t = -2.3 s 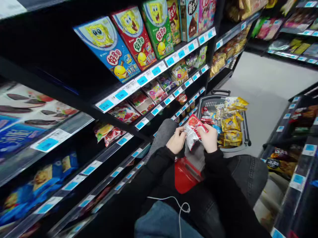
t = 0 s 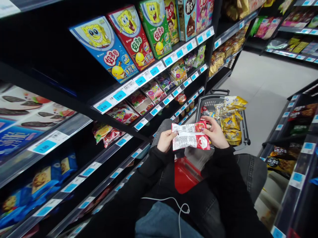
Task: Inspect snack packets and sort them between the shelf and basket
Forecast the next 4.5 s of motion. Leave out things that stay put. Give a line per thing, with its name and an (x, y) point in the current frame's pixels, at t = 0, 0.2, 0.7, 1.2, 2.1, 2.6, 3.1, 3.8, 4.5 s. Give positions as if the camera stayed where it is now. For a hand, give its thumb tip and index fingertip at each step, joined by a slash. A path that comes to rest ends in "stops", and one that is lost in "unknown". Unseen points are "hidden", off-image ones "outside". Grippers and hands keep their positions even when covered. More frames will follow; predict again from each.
red and white candy packet: (190, 136) (188, 136) (187, 135) (183, 129) (186, 133) (186, 134) stops
left hand: (178, 133)/(180, 132) (177, 129)/(180, 128) (176, 128)/(180, 126) (172, 127)/(173, 123) (178, 130)/(178, 128) (178, 135)/(182, 132) (182, 138)/(185, 133) (182, 140)/(183, 133) (183, 137)/(180, 131)
right hand: (201, 129)/(202, 117) (202, 135)/(200, 125) (201, 139)/(199, 131) (198, 131)/(198, 120) (198, 128)/(197, 125) (193, 131)/(193, 127) (194, 137)/(192, 129) (194, 137)/(193, 130) (189, 137)/(190, 129)

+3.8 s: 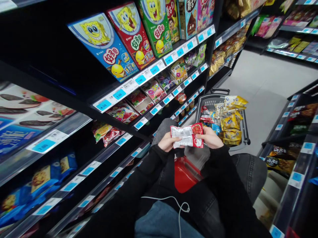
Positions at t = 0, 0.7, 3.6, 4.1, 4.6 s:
right hand: (194, 137)/(193, 130) (190, 136)/(190, 128) (209, 135)/(211, 134) (208, 135)/(210, 134) (203, 133)/(203, 133)

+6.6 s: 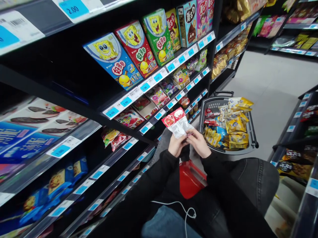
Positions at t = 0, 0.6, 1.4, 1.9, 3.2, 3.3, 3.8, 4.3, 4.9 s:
red and white candy packet: (177, 123) (193, 130) (191, 134) (191, 135) (192, 139) (193, 139) (196, 138) (193, 135) (192, 135)
left hand: (185, 133)/(182, 126) (186, 137)/(175, 122) (186, 136)/(185, 129) (187, 139)/(186, 131) (183, 134)/(180, 128) (183, 133)/(181, 133) (183, 135)/(186, 132) (179, 129)/(173, 122) (185, 138)/(182, 132)

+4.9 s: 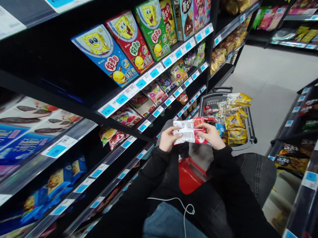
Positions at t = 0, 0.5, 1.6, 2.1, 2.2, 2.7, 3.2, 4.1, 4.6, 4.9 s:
red and white candy packet: (190, 132) (190, 133) (188, 131) (191, 132) (191, 131) (190, 127) (190, 134) (220, 125) (208, 121) (208, 121)
red and white candy packet: hidden hidden hidden hidden hidden hidden hidden hidden (123, 111) (165, 125)
left hand: (183, 135)/(180, 129) (182, 135)/(181, 132) (185, 134)/(177, 132) (185, 134)/(185, 130) (183, 133)/(183, 129) (179, 133)/(181, 131) (181, 132)/(176, 121) (130, 111)/(129, 107) (132, 114)/(135, 114) (153, 124)/(157, 122)
right hand: (196, 133)/(194, 129) (197, 133)/(194, 133) (192, 131)/(201, 126) (197, 130)/(198, 125) (200, 128)/(200, 125) (207, 127)/(204, 127) (197, 132)/(196, 130) (224, 125)/(224, 126) (207, 127)/(208, 127) (188, 130)/(177, 136)

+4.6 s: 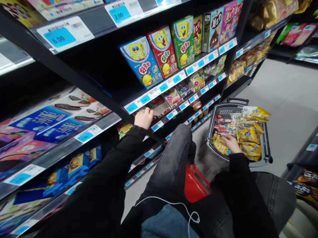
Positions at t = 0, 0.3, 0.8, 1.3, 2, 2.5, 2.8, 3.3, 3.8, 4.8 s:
red and white candy packet: (144, 109) (182, 128) (195, 133) (194, 143) (189, 179) (181, 173) (197, 163) (223, 147) (224, 141) (225, 150)
left hand: (151, 113)/(154, 113) (171, 126)/(175, 123) (186, 141)/(185, 126) (190, 150)/(190, 139) (185, 183)/(185, 175) (172, 173)/(176, 170) (187, 167)/(196, 161) (221, 152)/(205, 143) (219, 141)/(214, 131) (223, 150)/(220, 154)
right hand: (220, 136)/(221, 136) (203, 136)/(191, 141) (207, 144)/(209, 127) (204, 148)/(211, 145) (211, 190)/(210, 178) (203, 188)/(203, 182) (224, 179)/(219, 175) (234, 159)/(246, 173) (241, 155)/(243, 157) (233, 160)/(237, 172)

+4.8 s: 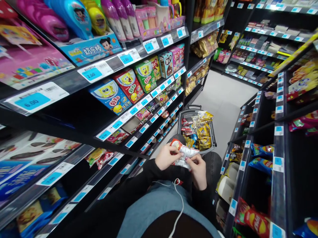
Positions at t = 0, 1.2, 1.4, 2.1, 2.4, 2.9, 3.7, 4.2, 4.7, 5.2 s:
red and white candy packet: (183, 153) (169, 148) (170, 149) (172, 152) (170, 150) (169, 152) (172, 152) (179, 155) (171, 150) (190, 162)
left hand: (182, 154)/(181, 156) (167, 152)/(165, 150) (167, 152)/(166, 150) (170, 152)/(169, 150) (170, 152)/(170, 153) (166, 160)/(170, 157) (168, 153)/(169, 149) (171, 151)/(173, 151) (169, 146)/(177, 147) (183, 164)/(190, 161)
right hand: (187, 158)/(190, 163) (173, 150)/(174, 150) (174, 150)/(173, 149) (171, 150)/(170, 149) (172, 154)/(171, 153) (176, 155)/(177, 154) (179, 153)/(180, 153) (189, 159)/(187, 155) (175, 171)/(172, 162) (200, 163)/(192, 156)

